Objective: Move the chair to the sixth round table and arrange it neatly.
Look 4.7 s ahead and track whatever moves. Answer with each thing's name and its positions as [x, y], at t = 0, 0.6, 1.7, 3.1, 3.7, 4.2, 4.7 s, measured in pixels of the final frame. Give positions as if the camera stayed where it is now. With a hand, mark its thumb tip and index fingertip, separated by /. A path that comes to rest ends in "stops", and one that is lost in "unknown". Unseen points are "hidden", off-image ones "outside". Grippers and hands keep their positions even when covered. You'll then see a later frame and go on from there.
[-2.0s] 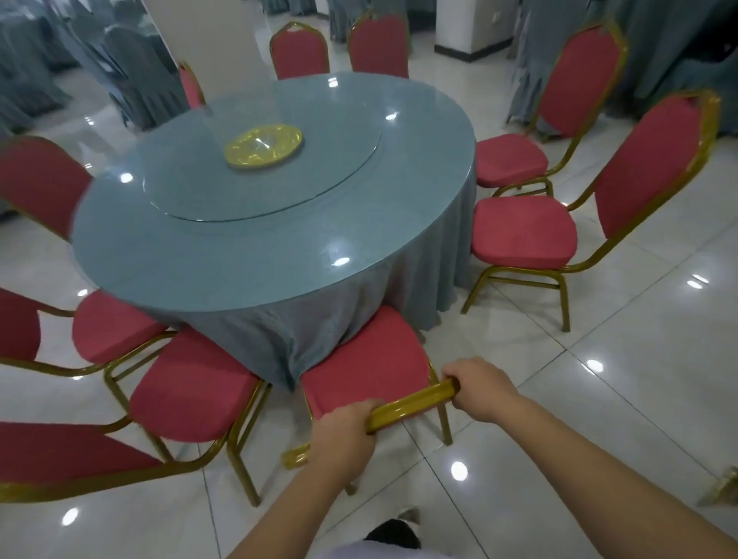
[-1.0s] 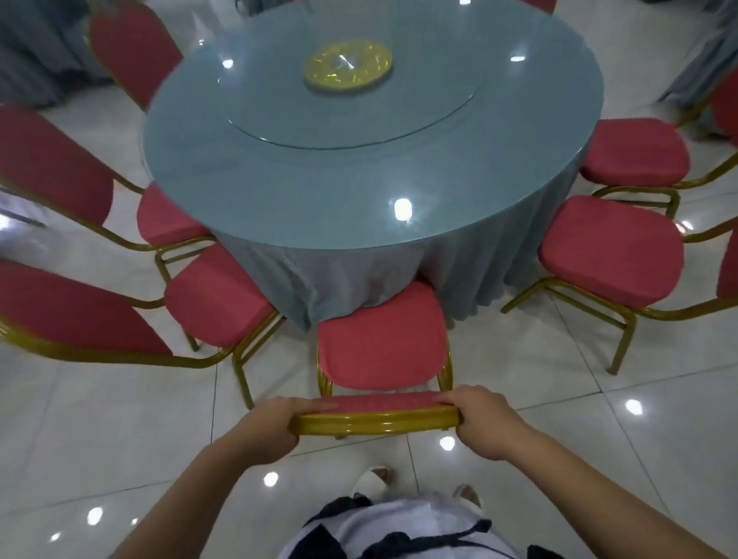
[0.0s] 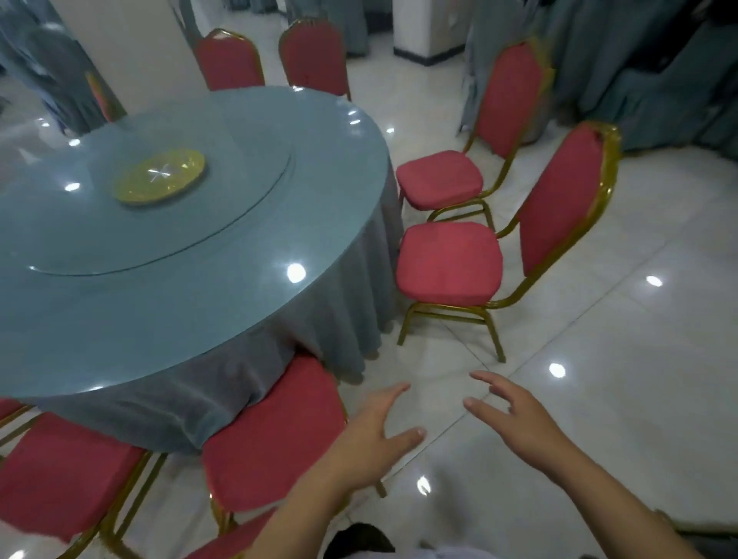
red chair with gold frame: [496, 251] [496, 251] [493, 241] [416, 295] [419, 290] [415, 285] [421, 284]
left hand: [427, 424]/[412, 377] [536, 275]/[518, 249] [611, 194]/[583, 173] [514, 276]/[509, 267] [513, 262]/[508, 256] [515, 258]/[515, 253] [517, 260]/[516, 251]
right hand: [464, 399]/[467, 371] [603, 264]/[609, 255] [617, 145]/[590, 133] [526, 209]/[519, 213] [525, 202]/[512, 199] [527, 197]/[521, 195] [535, 210]/[501, 184]

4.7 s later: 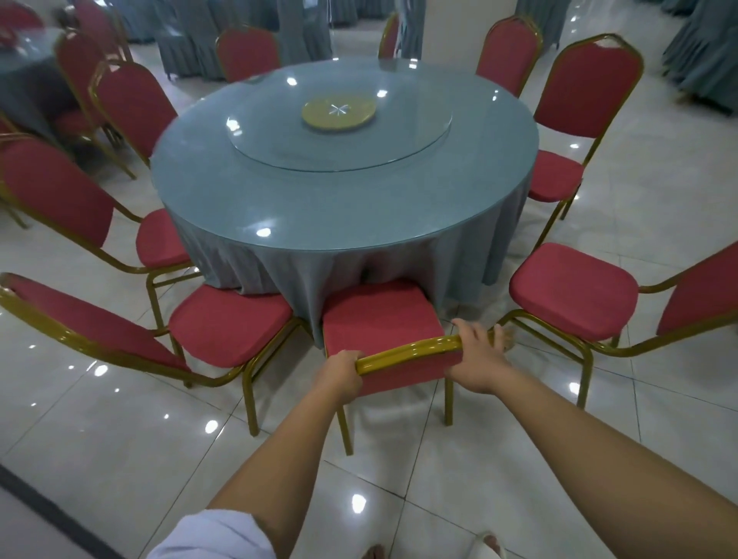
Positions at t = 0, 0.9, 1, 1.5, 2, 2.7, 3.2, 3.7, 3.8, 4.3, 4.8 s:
red chair with gold frame: [390, 340] [427, 336] stops
red chair with gold frame: [611, 297] [611, 297] [611, 297] [611, 297] [620, 291] [643, 279] [653, 266] [674, 258] [683, 254] [735, 230] [705, 239]
left hand: [350, 379]/[369, 376] [643, 416]/[624, 365] [680, 426]/[654, 369] outside outside outside outside outside outside outside/[724, 267] [737, 278]/[728, 298]
right hand: [440, 370]/[455, 317] [722, 402]/[736, 374] outside outside outside outside outside outside outside outside outside

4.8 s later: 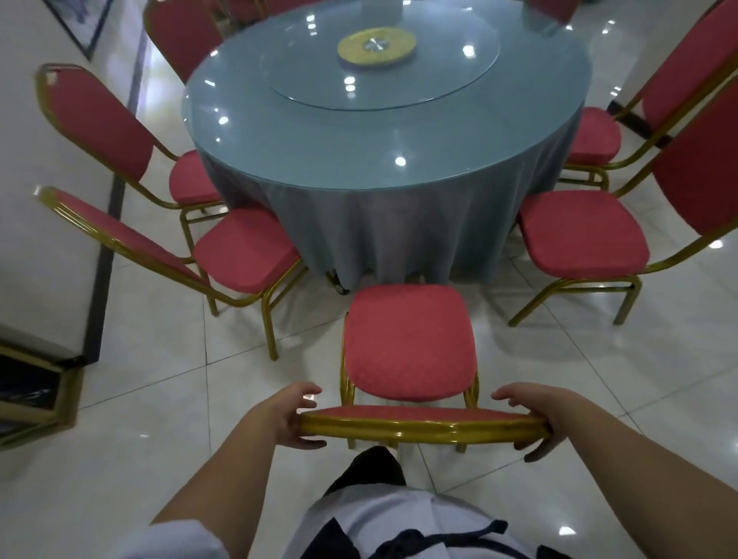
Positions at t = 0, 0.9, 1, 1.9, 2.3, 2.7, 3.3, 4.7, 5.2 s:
red chair with gold frame: [412, 363] [400, 323] [397, 310] [379, 274] [378, 272] [384, 273] [390, 271] [488, 251] [488, 251]
red chair with gold frame: [628, 219] [628, 219] [628, 219] [628, 219] [628, 219] [628, 219] [628, 219] [628, 219] [651, 199]
left hand: [327, 396]/[322, 411] [329, 348]/[322, 357] [327, 332]/[322, 341] [318, 276]/[320, 285] [316, 300]/[332, 285] [323, 295]/[339, 282] [358, 288]/[365, 269] outside outside
right hand: [492, 405]/[510, 414] [481, 360]/[491, 361] [475, 344]/[484, 346] [410, 258]/[412, 265] [408, 282]/[401, 281] [421, 280]/[409, 275] [420, 285]/[417, 265] outside outside

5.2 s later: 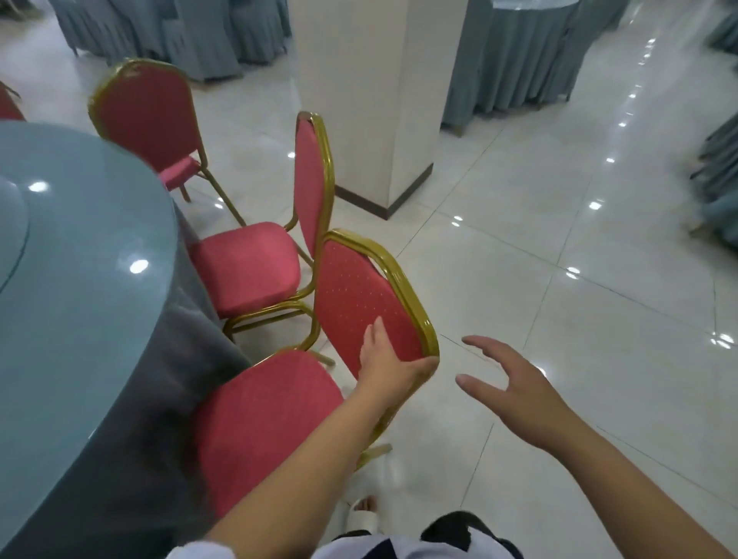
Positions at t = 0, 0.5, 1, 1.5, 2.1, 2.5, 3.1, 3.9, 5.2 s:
red chair with gold frame: [317, 386] [311, 402] [297, 419] [274, 423] [236, 435] [229, 429] [224, 440] [247, 464] [247, 464]
left hand: [439, 358]/[377, 315] [434, 329]/[379, 293] [433, 383]/[382, 324] [357, 518]/[348, 465] outside/[264, 524] [274, 521]/[277, 489] [267, 551]/[283, 519] [389, 261]/[351, 249] [334, 163]/[313, 154]
right hand: [458, 374]/[462, 335] [390, 262]/[373, 244] [372, 298]/[368, 301] [376, 395]/[351, 372] [311, 393]/[304, 420] [311, 368]/[310, 391] [311, 397]/[280, 408] [403, 218]/[384, 200] [312, 130]/[306, 135]

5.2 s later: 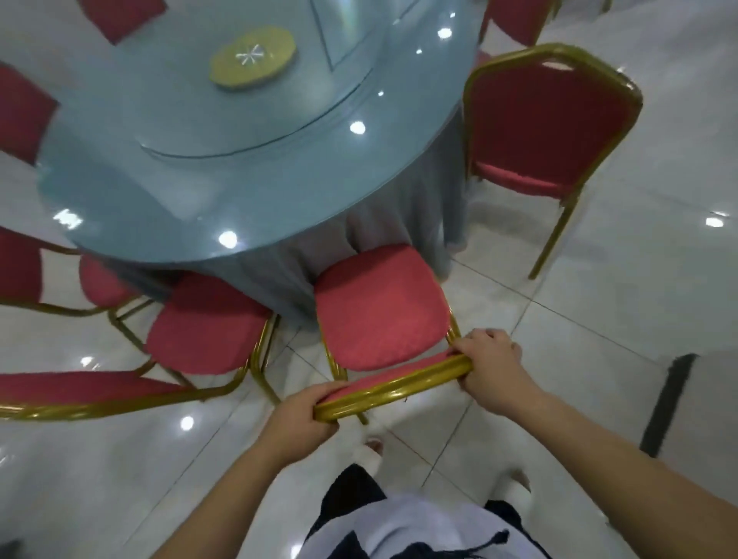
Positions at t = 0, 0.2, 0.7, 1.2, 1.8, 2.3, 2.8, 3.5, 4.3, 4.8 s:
red chair with gold frame: [386, 328] [385, 321] [381, 286] [383, 288] [403, 275] stops
red chair with gold frame: [540, 144] [540, 144] [540, 144] [540, 144] [540, 144] [553, 121] [537, 143] [594, 153] [510, 142] [494, 142]
left hand: [333, 427]/[355, 384] [340, 408]/[357, 377] [368, 341]/[376, 322] [359, 338]/[376, 311] [530, 222]/[516, 198] [545, 118]/[516, 83] [509, 86]/[508, 78] outside/[727, 96] [622, 88]/[630, 80] [593, 87]/[594, 77]
right hand: [463, 373]/[446, 362] [474, 351]/[445, 350] [467, 271]/[445, 271] [470, 267]/[444, 268] [586, 191]/[577, 170] [641, 81]/[647, 40] [641, 88]/[635, 88] outside [644, 26]/[632, 23] [618, 16]/[612, 18]

